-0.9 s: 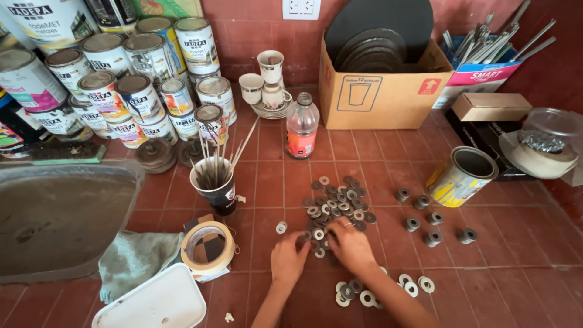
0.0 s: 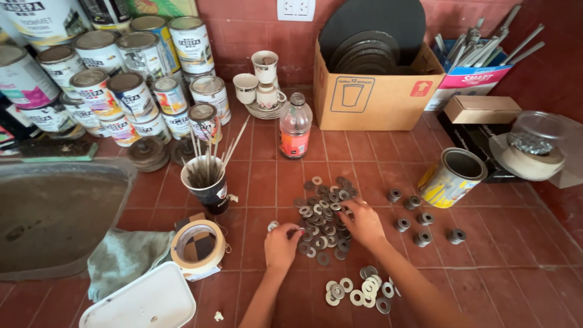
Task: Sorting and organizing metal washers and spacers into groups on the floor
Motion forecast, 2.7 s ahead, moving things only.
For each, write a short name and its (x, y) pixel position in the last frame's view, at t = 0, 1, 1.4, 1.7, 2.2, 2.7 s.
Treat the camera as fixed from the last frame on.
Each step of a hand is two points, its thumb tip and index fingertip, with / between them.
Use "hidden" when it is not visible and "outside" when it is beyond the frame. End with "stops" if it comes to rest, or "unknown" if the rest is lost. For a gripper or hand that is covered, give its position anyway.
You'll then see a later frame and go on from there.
small silver washer: (300, 229) (266, 230) stops
large shiny washer: hidden (337, 206) (334, 222) (377, 238) (374, 270) (374, 270)
dark metal washer: hidden hidden hidden hidden (316, 240) (305, 234)
left hand: (301, 232)/(299, 230) (263, 228)/(260, 223) (325, 226)/(322, 216) (317, 231)/(319, 227) (319, 248)/(314, 232) (312, 242)/(303, 228)
right hand: (340, 214)/(340, 204) (337, 216)/(350, 193) (336, 231)/(356, 205) (380, 252)/(399, 230) (379, 285)/(391, 266) (382, 284)/(391, 266)

